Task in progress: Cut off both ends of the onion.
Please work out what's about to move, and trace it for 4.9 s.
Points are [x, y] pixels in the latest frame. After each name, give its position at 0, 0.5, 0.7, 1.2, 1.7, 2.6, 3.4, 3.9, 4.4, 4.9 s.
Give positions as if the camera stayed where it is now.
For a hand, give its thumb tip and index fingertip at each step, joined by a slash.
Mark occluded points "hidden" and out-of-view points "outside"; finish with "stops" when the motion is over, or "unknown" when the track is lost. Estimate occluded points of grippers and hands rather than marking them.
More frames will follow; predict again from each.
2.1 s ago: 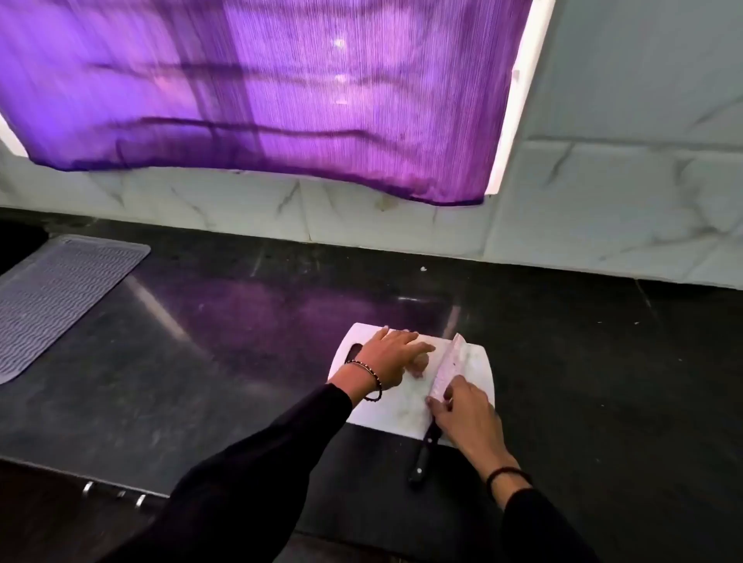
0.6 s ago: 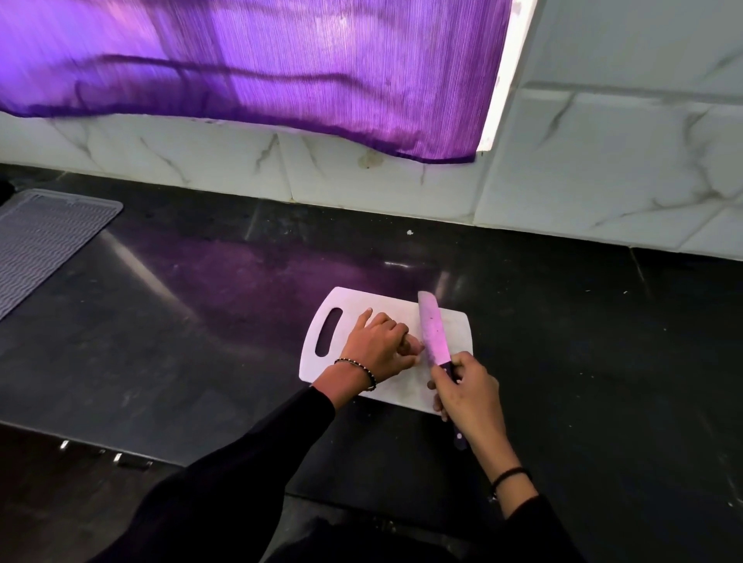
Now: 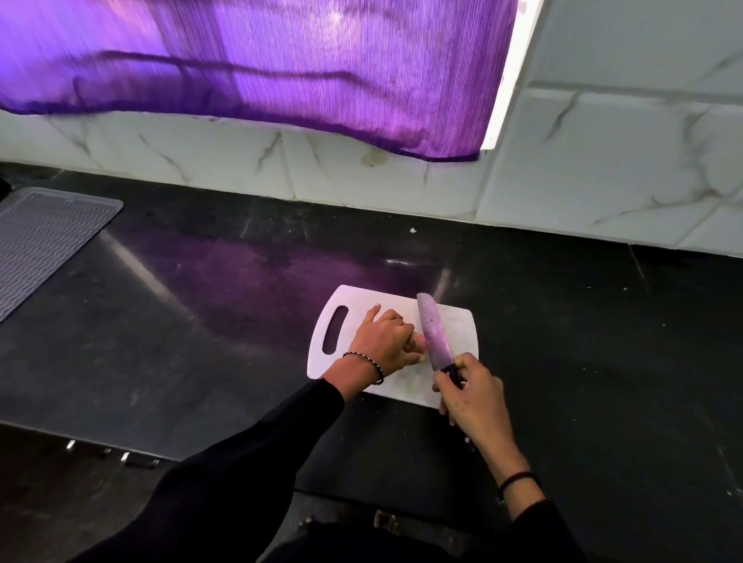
black-handled kitchen knife: [443, 360] [444, 363] [444, 362] [442, 360] [439, 357] [434, 348] [428, 338] [429, 330] [431, 336] [430, 354]
left hand: [420, 351]/[407, 336] [420, 352]/[408, 332] [419, 356]/[406, 336] [422, 353]/[407, 335] [406, 371]/[401, 343] [416, 343]/[404, 334] [414, 338]/[404, 330] stops
right hand: [437, 373]/[442, 373] [436, 372]/[443, 378] [441, 364]/[440, 377] [441, 365]/[443, 375] [436, 364]/[439, 374] [434, 356]/[435, 374] [424, 349]/[428, 358] [424, 338]/[429, 348] [420, 344]/[426, 357] [427, 365]/[429, 370]

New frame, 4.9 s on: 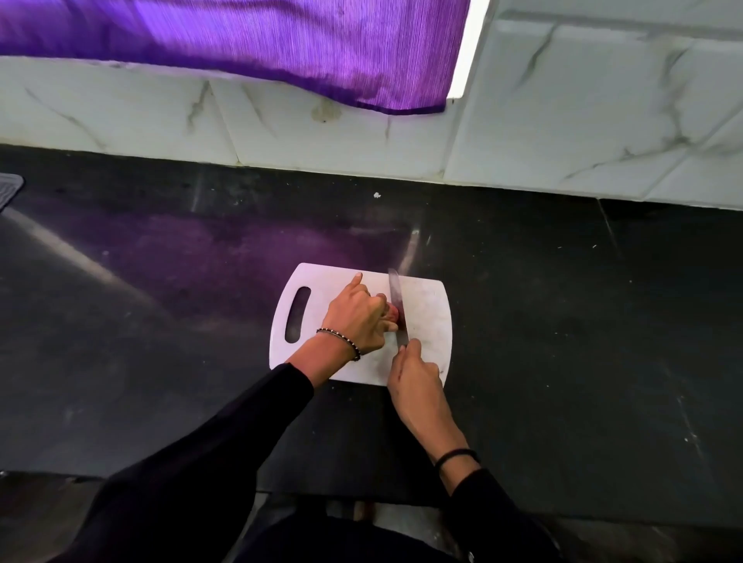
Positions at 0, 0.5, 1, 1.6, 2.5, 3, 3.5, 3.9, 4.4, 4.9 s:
black-handled kitchen knife: [403, 335] [400, 344] [398, 342] [421, 342] [409, 346] [405, 344] [399, 347] [425, 349] [424, 361] [487, 369]
small red onion: [390, 315] [386, 316] [378, 318] [383, 327] [384, 335] [385, 332] [384, 335] [385, 339] [391, 341] [407, 342]
dark purple onion end piece: hidden [401, 328] [401, 328] [401, 328] [401, 328] [401, 328] [401, 328] [424, 337] [483, 345] [483, 345]
pink scrap of onion skin: hidden hidden hidden hidden hidden hidden hidden [416, 325] [487, 314] [487, 314]
left hand: [388, 316]/[378, 308] [383, 318]/[374, 310] [381, 324]/[369, 309] [377, 338]/[380, 309] [383, 349]/[384, 319] [385, 345]/[386, 314] [372, 350]/[375, 324] [376, 350]/[378, 325] [389, 357]/[382, 337] [420, 353]/[407, 319]
right hand: [400, 348]/[402, 351] [399, 362]/[401, 360] [404, 365]/[402, 356] [422, 349]/[420, 366] [409, 355]/[409, 373] [400, 353]/[402, 365] [394, 364]/[400, 359] [421, 366]/[426, 362] [424, 369]/[428, 379] [485, 380]/[482, 397]

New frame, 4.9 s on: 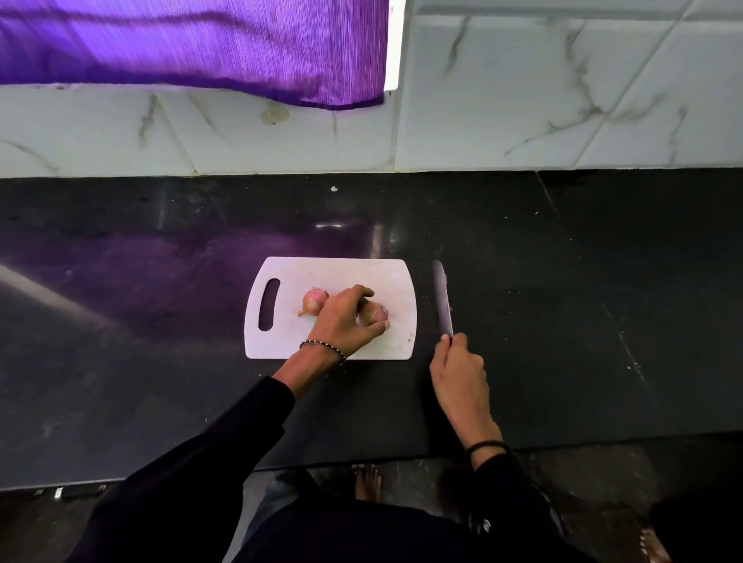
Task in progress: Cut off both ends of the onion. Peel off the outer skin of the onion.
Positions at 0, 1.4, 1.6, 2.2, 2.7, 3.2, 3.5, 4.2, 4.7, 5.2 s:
black-handled kitchen knife: [447, 327] [400, 318] [396, 320] [400, 318] [392, 322] [389, 311] [387, 307] [392, 337] [393, 330] [392, 330]
left hand: [386, 322]/[370, 293] [378, 334]/[364, 305] [373, 333]/[367, 303] [374, 335]/[366, 302] [375, 333]/[369, 310] [365, 347]/[367, 315] [371, 333]/[372, 307] [369, 327]/[372, 303] [385, 321]/[377, 300] [375, 325]/[364, 311]
right hand: [446, 337]/[446, 353] [398, 328]/[399, 347] [395, 331]/[398, 350] [400, 328]/[400, 348] [391, 336]/[395, 349] [388, 319]/[391, 334] [385, 319]/[391, 333] [388, 357]/[393, 359] [395, 353]/[395, 351] [398, 376]/[401, 368]

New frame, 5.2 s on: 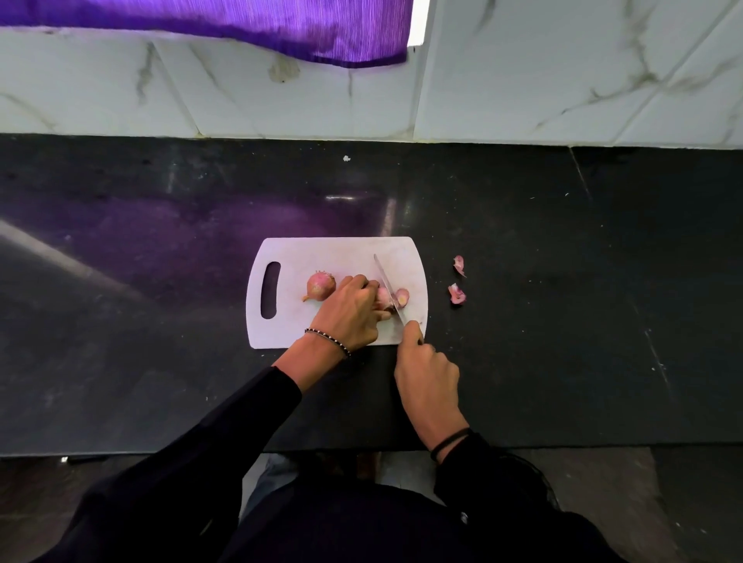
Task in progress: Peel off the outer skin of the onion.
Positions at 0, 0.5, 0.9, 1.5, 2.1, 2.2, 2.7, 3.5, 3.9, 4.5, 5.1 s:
black-handled kitchen knife: [402, 318] [414, 320] [414, 316] [403, 326] [452, 320] [469, 317] [435, 312] [394, 325] stops
dark purple onion end piece: [456, 295] [456, 295] [456, 295] [456, 295] [459, 297] [477, 298] stops
pale onion end slice: [402, 297] [402, 297] [402, 297] [402, 297] [452, 290] [472, 290] stops
left hand: [384, 310]/[373, 295] [389, 312]/[378, 285] [391, 319]/[386, 288] [387, 320]/[381, 291] [388, 319]/[378, 288] [388, 321]/[377, 290] [382, 320]/[372, 286] [380, 311]/[372, 279] [373, 307]/[371, 277] [374, 311]/[372, 287] [368, 315]/[370, 284]
right hand: [405, 365]/[409, 357] [418, 326]/[420, 344] [416, 325]/[418, 341] [405, 341]/[411, 339] [447, 328]/[452, 342] [464, 328]/[468, 343] [428, 321]/[446, 324] [391, 305]/[383, 272] [394, 294]/[390, 288] [399, 294]/[398, 289] [394, 296]/[385, 288]

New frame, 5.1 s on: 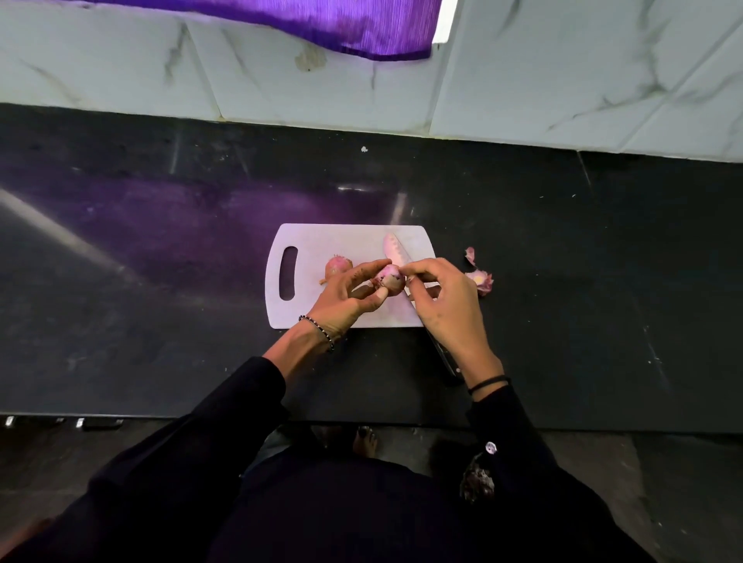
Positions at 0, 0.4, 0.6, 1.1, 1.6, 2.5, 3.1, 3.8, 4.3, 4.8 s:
small red onion: [390, 280] [390, 271] [390, 272] [388, 274] [389, 262] [389, 258] [408, 261] [429, 267] [446, 263] [462, 275]
left hand: [385, 295]/[388, 267] [390, 284]/[389, 264] [390, 285]/[389, 265] [391, 287]/[392, 265] [389, 275]/[390, 252] [385, 258]/[390, 261] [402, 265]/[405, 257] [424, 271]/[431, 262] [446, 279]/[447, 258] [464, 287]/[461, 267]
right hand: [412, 278]/[404, 270] [398, 277]/[400, 262] [396, 280]/[400, 266] [394, 279]/[400, 271] [390, 275]/[405, 259] [411, 261]/[407, 264] [477, 267]/[470, 254] [470, 273]/[475, 271] [459, 268]/[461, 250] [475, 275]/[476, 268]

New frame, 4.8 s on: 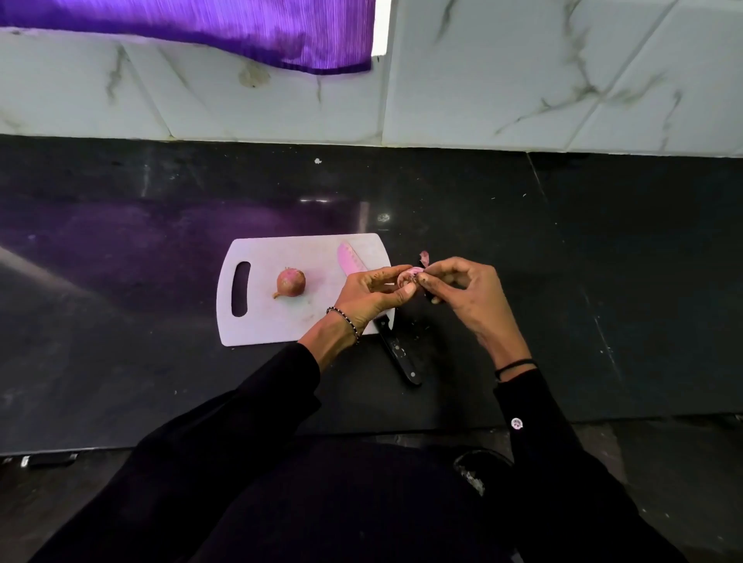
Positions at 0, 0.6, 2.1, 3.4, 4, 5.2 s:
small red onion: [410, 280] [413, 292] [415, 307] [417, 275] [421, 271] [416, 263]
left hand: [413, 291]/[411, 272] [416, 300]/[419, 287] [418, 311]/[419, 303] [415, 288]/[418, 272] [421, 279]/[427, 264] [410, 257]/[419, 263]
right hand: [421, 279]/[423, 272] [424, 286]/[423, 287] [432, 299]/[427, 304] [456, 279]/[453, 281] [430, 276]/[433, 263] [444, 276]/[444, 270]

